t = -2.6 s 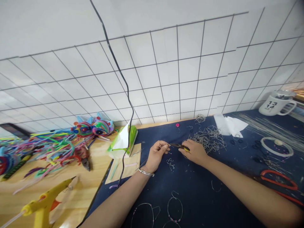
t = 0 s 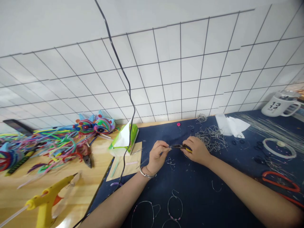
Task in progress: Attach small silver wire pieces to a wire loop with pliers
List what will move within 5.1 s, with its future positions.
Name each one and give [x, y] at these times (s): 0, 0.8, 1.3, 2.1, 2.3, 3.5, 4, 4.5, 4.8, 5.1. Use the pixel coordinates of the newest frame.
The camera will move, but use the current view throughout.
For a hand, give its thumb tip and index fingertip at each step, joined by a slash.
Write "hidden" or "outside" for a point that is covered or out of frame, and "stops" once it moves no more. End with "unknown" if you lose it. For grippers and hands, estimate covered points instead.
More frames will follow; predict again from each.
silver wire loop: [169, 150] [169, 151] [170, 153] [173, 159] [173, 159] [176, 160] stops
left hand: [169, 150]/[170, 151] [170, 151]/[170, 154] [170, 152]/[172, 155] [176, 152]/[175, 152] [177, 155]/[175, 154] [176, 154]/[176, 154] [177, 154]/[177, 157] stops
right hand: [184, 149]/[184, 146] [185, 148]/[185, 145] [186, 148]/[187, 146] [179, 153]/[179, 152] [178, 153]/[179, 154] [180, 150]/[180, 152] stops

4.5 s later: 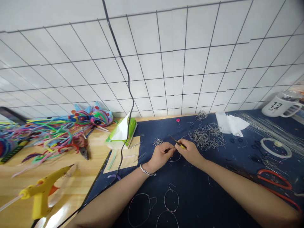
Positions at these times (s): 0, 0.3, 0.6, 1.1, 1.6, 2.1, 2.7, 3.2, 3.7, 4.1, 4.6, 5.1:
yellow-and-black handled pliers: [179, 143] [180, 142] [180, 142] [181, 141] [181, 142] [182, 143] [176, 154] [179, 147] [175, 153] [177, 152] [176, 152] [179, 148]
silver wire loop: [174, 155] [174, 154] [174, 155] [174, 152] [174, 153] [163, 140] stops
left hand: [175, 149]/[175, 152] [175, 149]/[175, 152] [175, 148]/[174, 152] [171, 143]/[175, 148] [173, 145]/[174, 148] [161, 136]/[163, 137] stops
right hand: [177, 146]/[177, 148] [178, 145]/[178, 148] [178, 145]/[178, 148] [179, 144]/[179, 146] [179, 144]/[178, 146] [178, 144]/[178, 142] [177, 157]/[180, 153] [180, 150]/[183, 147] [178, 154]/[180, 152] [180, 154]/[182, 151] [177, 155]/[180, 151] [179, 151]/[181, 148]

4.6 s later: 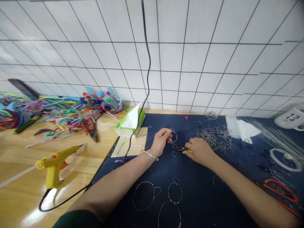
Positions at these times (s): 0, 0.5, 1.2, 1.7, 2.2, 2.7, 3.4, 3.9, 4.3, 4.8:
yellow-and-black handled pliers: [184, 149] [187, 146] [184, 144] [187, 142] [187, 143] [188, 140] stops
silver wire loop: [173, 136] [173, 136] [173, 136] [171, 134] [172, 135] [176, 142] [173, 139] [175, 140] stops
small silver wire piece: [173, 149] [175, 146] [174, 145] [179, 143] [178, 143] [179, 136] stops
left hand: [170, 131]/[172, 133] [171, 131]/[172, 133] [170, 131]/[172, 133] [167, 130]/[169, 131] [169, 130]/[171, 133] [176, 135]/[179, 138] [173, 133]/[176, 133] [175, 134]/[177, 134] stops
right hand: [185, 152]/[188, 149] [187, 148]/[189, 146] [184, 146]/[188, 144] [187, 145]/[190, 143] [185, 146]/[187, 143] [187, 142]/[189, 142] [187, 144]/[188, 142] [186, 145]/[188, 143] [188, 143]/[190, 141] [188, 143]/[190, 142]

